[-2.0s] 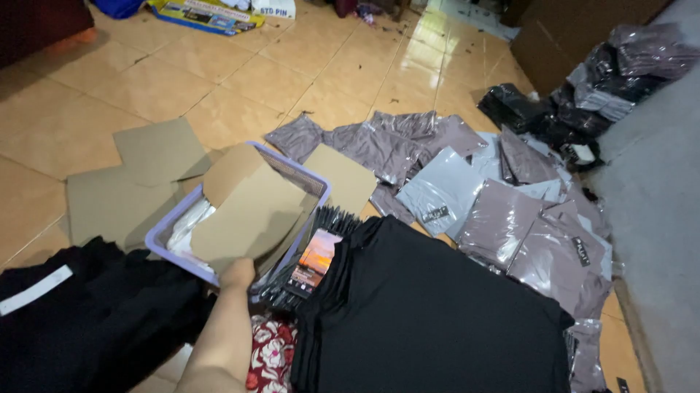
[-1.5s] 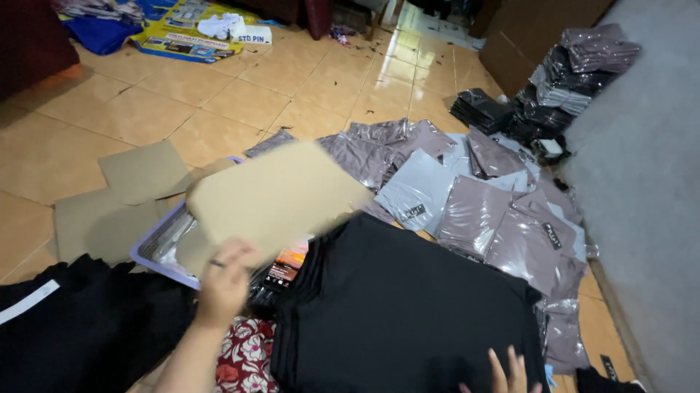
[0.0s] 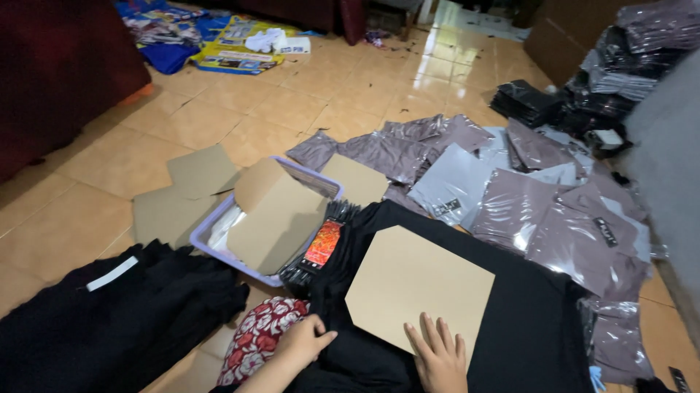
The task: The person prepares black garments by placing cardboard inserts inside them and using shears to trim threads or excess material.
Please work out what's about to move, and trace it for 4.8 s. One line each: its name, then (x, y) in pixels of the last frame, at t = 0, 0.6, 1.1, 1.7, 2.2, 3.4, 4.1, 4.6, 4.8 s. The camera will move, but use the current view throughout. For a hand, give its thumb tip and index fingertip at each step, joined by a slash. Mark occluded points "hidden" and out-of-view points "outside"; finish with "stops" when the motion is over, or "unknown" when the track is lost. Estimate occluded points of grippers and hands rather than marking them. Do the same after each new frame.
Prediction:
brown cardboard insert: (419, 289) (416, 295) (401, 284) stops
black long-sleeved shirt: (465, 322) (459, 316) (459, 316) (451, 324) (447, 326) (437, 338) (442, 311) (440, 335) (434, 330)
left hand: (334, 333)/(322, 336) (311, 266)/(319, 253) (327, 292)/(318, 307) (322, 325)/(316, 339) (334, 388)/(329, 383) (257, 379)/(249, 376) (317, 262)/(317, 247) (355, 250)/(351, 255) (357, 303)/(338, 300)
right hand: (420, 354)/(408, 323) (409, 352)/(403, 322) (408, 353)/(397, 322) (394, 357)/(391, 324) (389, 364)/(393, 323) outside (570, 380)/(573, 370) outside outside

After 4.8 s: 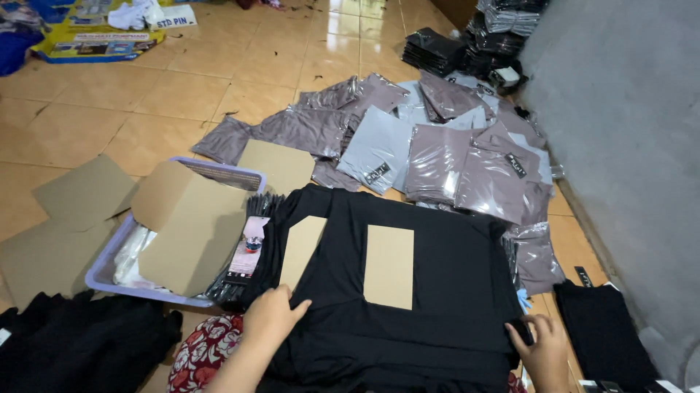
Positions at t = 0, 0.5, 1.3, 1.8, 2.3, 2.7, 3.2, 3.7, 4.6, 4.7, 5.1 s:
black long-sleeved shirt: (392, 302) (388, 294) (389, 296) (396, 287) (396, 292) (385, 278) (367, 282) (385, 296) (390, 295) (390, 291) (386, 287)
left hand: (308, 302)/(288, 304) (293, 285)/(291, 285) (301, 289)/(298, 277) (271, 273)/(270, 257) (286, 233)/(288, 219) (330, 297)/(315, 259) (309, 292)/(303, 255) (294, 293)/(305, 281) (351, 316)/(363, 286) (351, 320)/(362, 289) (340, 276)/(349, 250)
right hand: (509, 327)/(524, 322) (513, 323)/(513, 322) (521, 315)/(529, 321) (530, 307)/(543, 303) (406, 268)/(401, 264) (339, 213)/(351, 225) (399, 128)/(402, 125) (525, 198)/(506, 194) (395, 308)/(397, 277) (421, 308)/(436, 276) (442, 265)/(442, 250)

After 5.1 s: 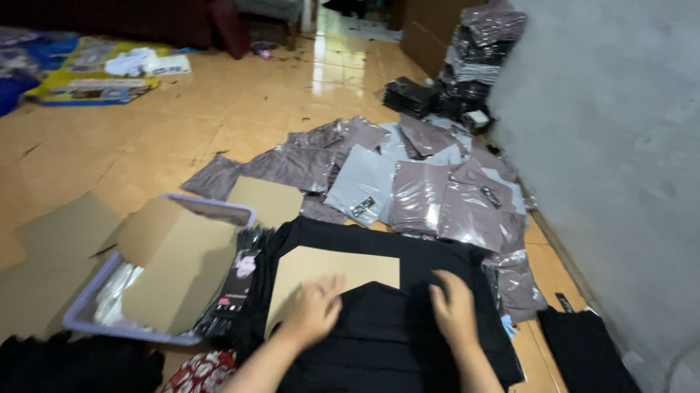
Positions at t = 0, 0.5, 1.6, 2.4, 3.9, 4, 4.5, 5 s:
black long-sleeved shirt: (383, 311) (392, 288) (395, 294) (390, 301) (374, 304) (375, 300) (372, 299) (374, 286)
left hand: (337, 303)/(345, 276) (312, 209)/(296, 215) (310, 203)/(300, 203) (323, 222)/(291, 226) (288, 302)/(292, 304) (287, 301)/(291, 302) (300, 344)/(294, 302) (289, 322)/(294, 292)
right hand: (434, 288)/(434, 274) (375, 265)/(375, 252) (376, 271)/(375, 261) (376, 272)/(376, 262) (458, 283)/(457, 271) (489, 290)/(490, 281) (484, 279)/(486, 261) (322, 222)/(331, 224)

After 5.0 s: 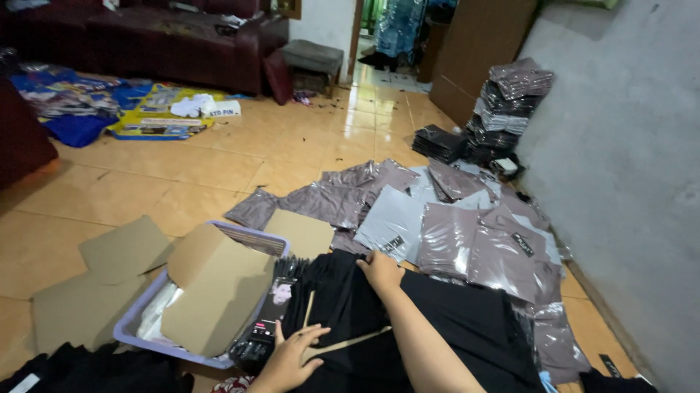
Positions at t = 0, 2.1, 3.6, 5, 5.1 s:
black long-sleeved shirt: (410, 333) (413, 369) (408, 349) (420, 342) (417, 344)
left hand: (321, 363)/(328, 331) (310, 361)/(323, 365) (345, 359)/(339, 350) outside/(414, 341) outside/(414, 341)
right hand: (359, 261)/(367, 264) outside (499, 365)/(509, 366) (472, 363)/(495, 344) (502, 359)/(516, 354)

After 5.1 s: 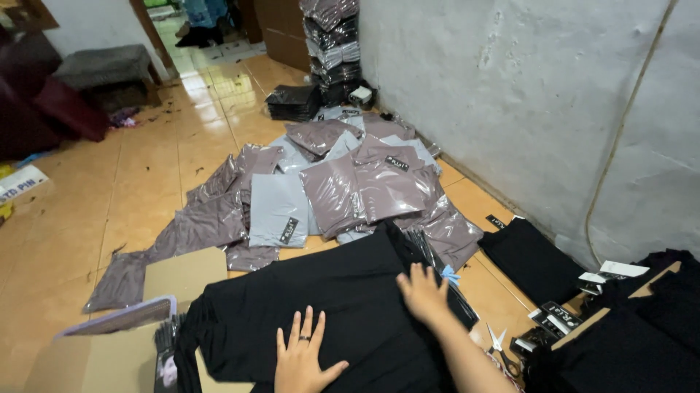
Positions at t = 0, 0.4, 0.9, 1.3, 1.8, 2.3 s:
brown cardboard insert: (213, 382) (213, 382) (213, 382) (213, 382) (213, 382) (176, 343)
black long-sleeved shirt: (328, 311) (327, 312) (322, 312) (314, 319) (308, 333) (288, 341)
left hand: (346, 362)/(322, 312) (343, 362)/(320, 313) (338, 361)/(315, 312) (402, 298)/(390, 281) (262, 329)/(278, 323) (202, 346)/(198, 332)
right hand: (399, 277)/(411, 263) (413, 269)/(410, 262) (414, 277)/(415, 274) (414, 279)/(410, 271) (375, 311)/(360, 302) (292, 353)/(277, 318)

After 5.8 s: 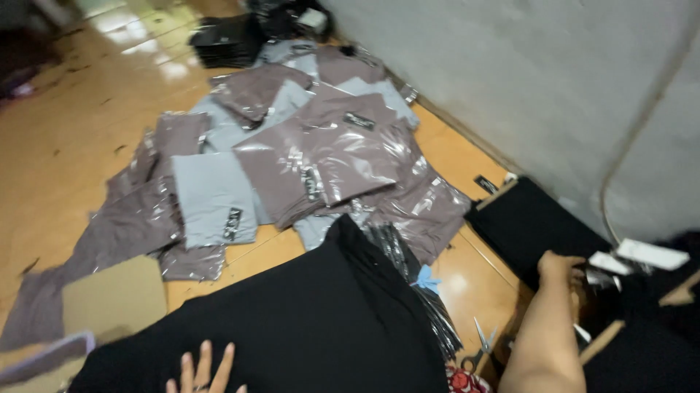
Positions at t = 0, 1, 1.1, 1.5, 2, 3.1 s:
black long-sleeved shirt: (536, 233) (428, 243) (428, 243) hidden hidden hidden
black long-sleeved shirt: (284, 333) (284, 333) (224, 388) (256, 350) (245, 345) (245, 345)
left hand: (246, 381)/(230, 346) outside outside outside outside outside
right hand: (553, 254)/(586, 261) (346, 290)/(340, 253) (348, 304)/(336, 279) (322, 345)/(310, 337) (307, 348)/(293, 327) (300, 368)/(281, 351)

